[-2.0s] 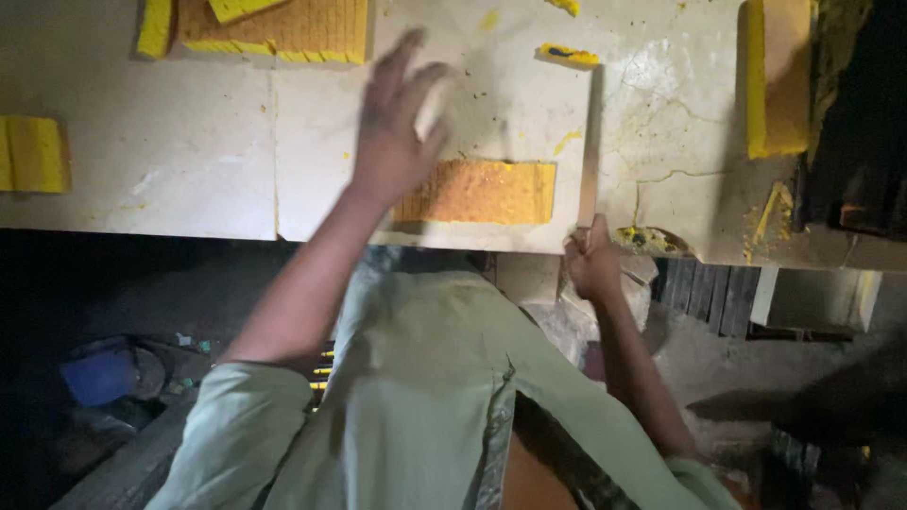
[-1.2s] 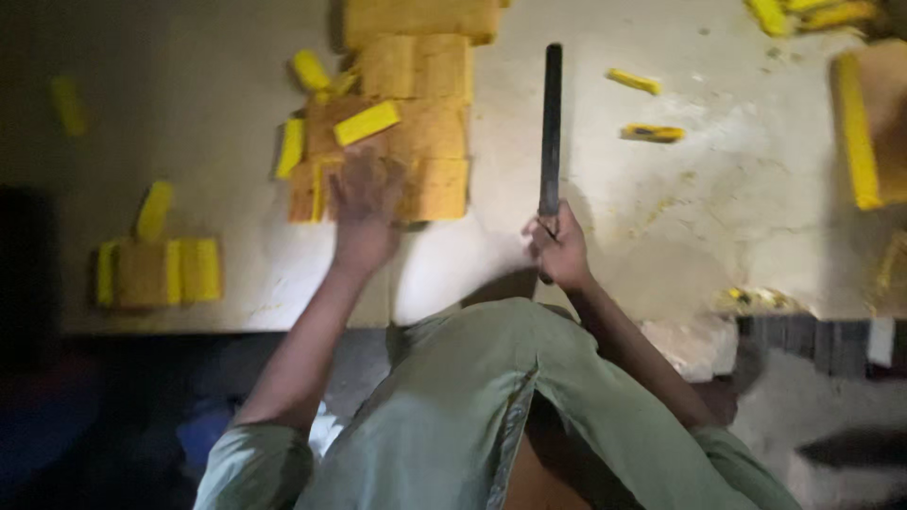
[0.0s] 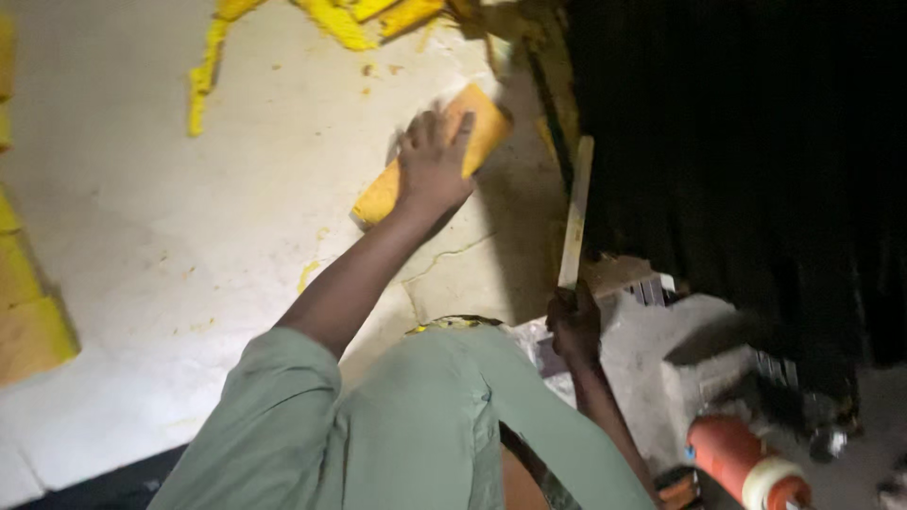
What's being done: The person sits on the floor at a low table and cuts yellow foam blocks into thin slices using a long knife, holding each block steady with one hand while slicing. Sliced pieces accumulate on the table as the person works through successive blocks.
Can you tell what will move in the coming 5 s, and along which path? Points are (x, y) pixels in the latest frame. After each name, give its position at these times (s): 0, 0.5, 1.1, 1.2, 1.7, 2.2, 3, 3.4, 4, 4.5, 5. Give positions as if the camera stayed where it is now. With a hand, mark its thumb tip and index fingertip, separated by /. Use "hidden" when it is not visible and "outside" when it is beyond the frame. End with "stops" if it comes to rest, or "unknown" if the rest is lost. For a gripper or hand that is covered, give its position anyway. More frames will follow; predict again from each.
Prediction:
long knife: (575, 227) (386, 218) (336, 345) (330, 338) (332, 384) (356, 314) (280, 306) (323, 355) (325, 382) (259, 342) (275, 306)
yellow block with orange-brown top: (429, 159) (236, 344) (202, 387) (205, 384) (207, 382) (194, 400) (202, 383) stops
left hand: (469, 179)/(472, 117) (295, 358)/(275, 285) (296, 381)/(268, 325) (299, 351)/(275, 311) (302, 349)/(278, 307) (292, 367)/(279, 332) (288, 341)/(262, 301) (293, 344)/(268, 306) (286, 346)/(265, 308) (276, 350)/(251, 312) (270, 347)/(244, 310)
right hand: (556, 299)/(558, 291) (428, 281)/(438, 271) (352, 419)/(357, 396) (354, 407)/(356, 383) (351, 460)/(355, 435) (357, 396)/(371, 378) (311, 378)/(314, 350) (342, 442)/(346, 406) (336, 481)/(344, 429) (277, 429)/(286, 386) (298, 393)/(305, 350)

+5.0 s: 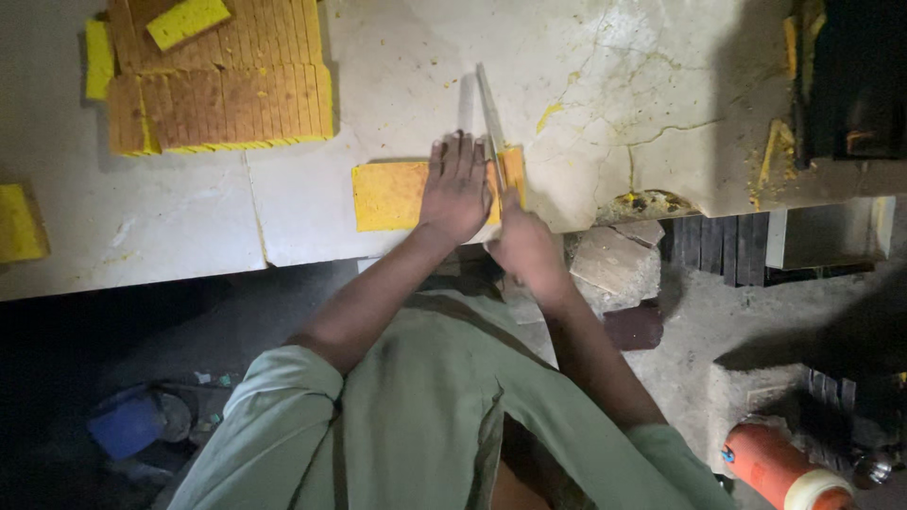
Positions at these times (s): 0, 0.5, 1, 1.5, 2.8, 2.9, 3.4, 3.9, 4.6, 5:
long knife: (496, 149) (494, 201) (500, 233) (478, 157) (463, 142) (466, 184) (463, 149) (464, 200) (461, 195) (444, 180)
left hand: (491, 183)/(480, 139) (488, 187)/(476, 143) (482, 191)/(470, 145) (476, 188)/(463, 142) (463, 187)/(449, 144) (463, 191)/(448, 148) (457, 183)/(443, 137) (456, 188)/(440, 145) (451, 190)/(433, 145) (440, 185)/(424, 142)
right hand: (491, 242)/(506, 203) (497, 285)/(506, 250) (498, 328)/(511, 286) (471, 260)/(490, 210) (468, 252)/(494, 196) (465, 283)/(483, 220) (461, 249)/(484, 194) (467, 272)/(477, 249) (470, 276)/(483, 230) (442, 283)/(467, 222)

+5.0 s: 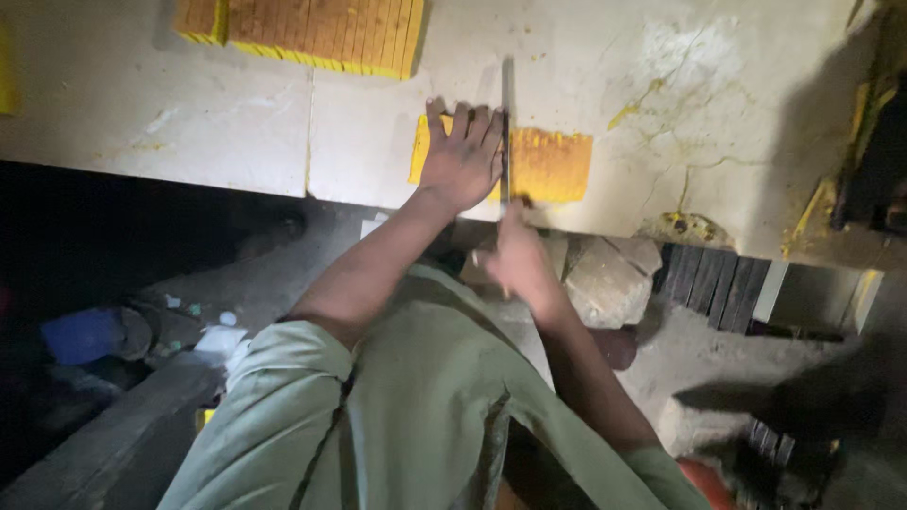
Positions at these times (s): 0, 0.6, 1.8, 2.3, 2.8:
long knife: (506, 153) (505, 112) (488, 195) (487, 161) (488, 130)
left hand: (499, 157)/(495, 109) (492, 160)/(489, 110) (482, 162)/(480, 107) (478, 159)/(476, 107) (473, 155)/(471, 102)
right hand: (476, 256)/(516, 202) (478, 213)/(508, 176) (481, 266)/(484, 276) (466, 267)/(494, 225) (467, 231)/(496, 186)

